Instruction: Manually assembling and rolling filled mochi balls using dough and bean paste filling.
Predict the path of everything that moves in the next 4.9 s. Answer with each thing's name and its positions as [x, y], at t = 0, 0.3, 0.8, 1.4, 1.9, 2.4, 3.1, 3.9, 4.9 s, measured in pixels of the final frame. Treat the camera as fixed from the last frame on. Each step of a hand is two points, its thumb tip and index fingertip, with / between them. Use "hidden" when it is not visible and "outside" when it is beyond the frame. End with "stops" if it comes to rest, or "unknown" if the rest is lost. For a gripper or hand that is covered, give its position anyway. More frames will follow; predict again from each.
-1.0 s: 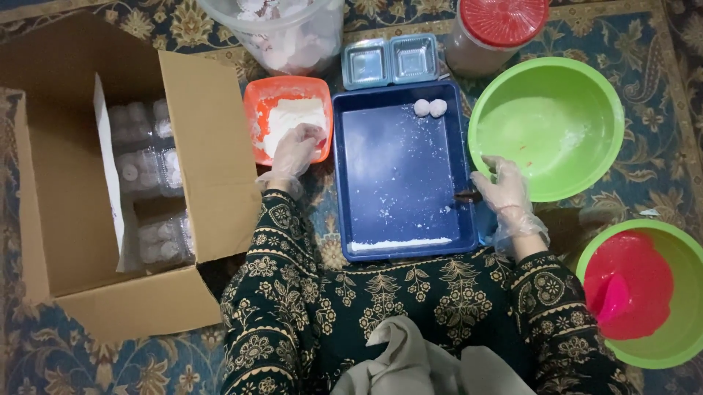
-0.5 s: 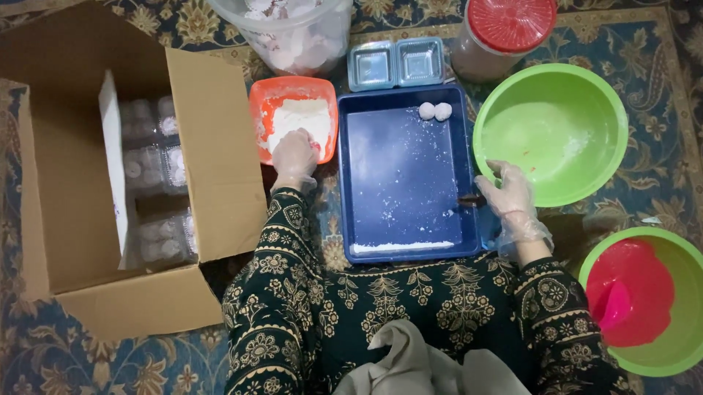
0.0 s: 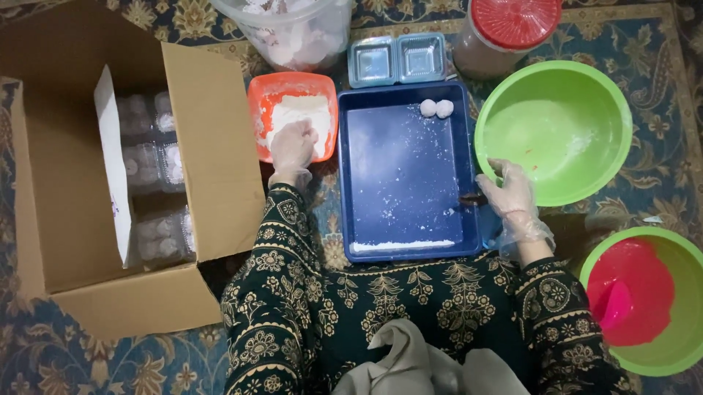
flour-coated mochi ball: hidden hidden hidden hidden hidden [297, 125] hidden hidden [408, 111]
left hand: [311, 135]/[314, 133] [310, 147]/[316, 149] [314, 147]/[315, 148] [292, 139]/[288, 144] [306, 142]/[310, 136] [288, 117]/[295, 111] [295, 127]/[292, 132] [393, 140]/[387, 127] [369, 135]/[370, 123]

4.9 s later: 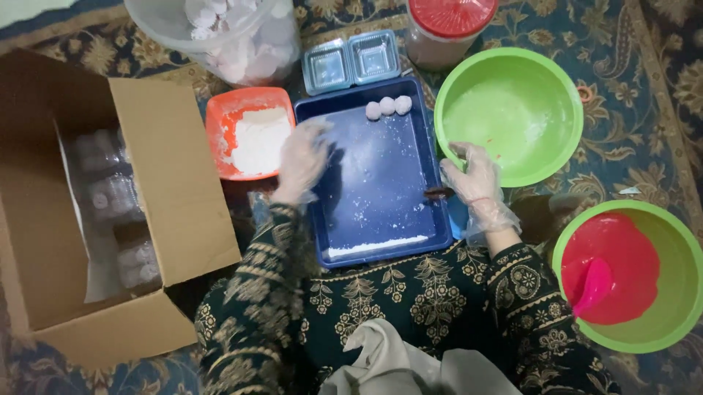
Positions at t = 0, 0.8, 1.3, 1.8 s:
left hand: [328, 141]/[328, 130] [279, 190]/[279, 189] [361, 255]/[359, 239] [387, 270]/[384, 264]
right hand: [443, 162]/[455, 145] [486, 161]/[489, 151] [443, 205]/[443, 194] [445, 210]/[442, 196]

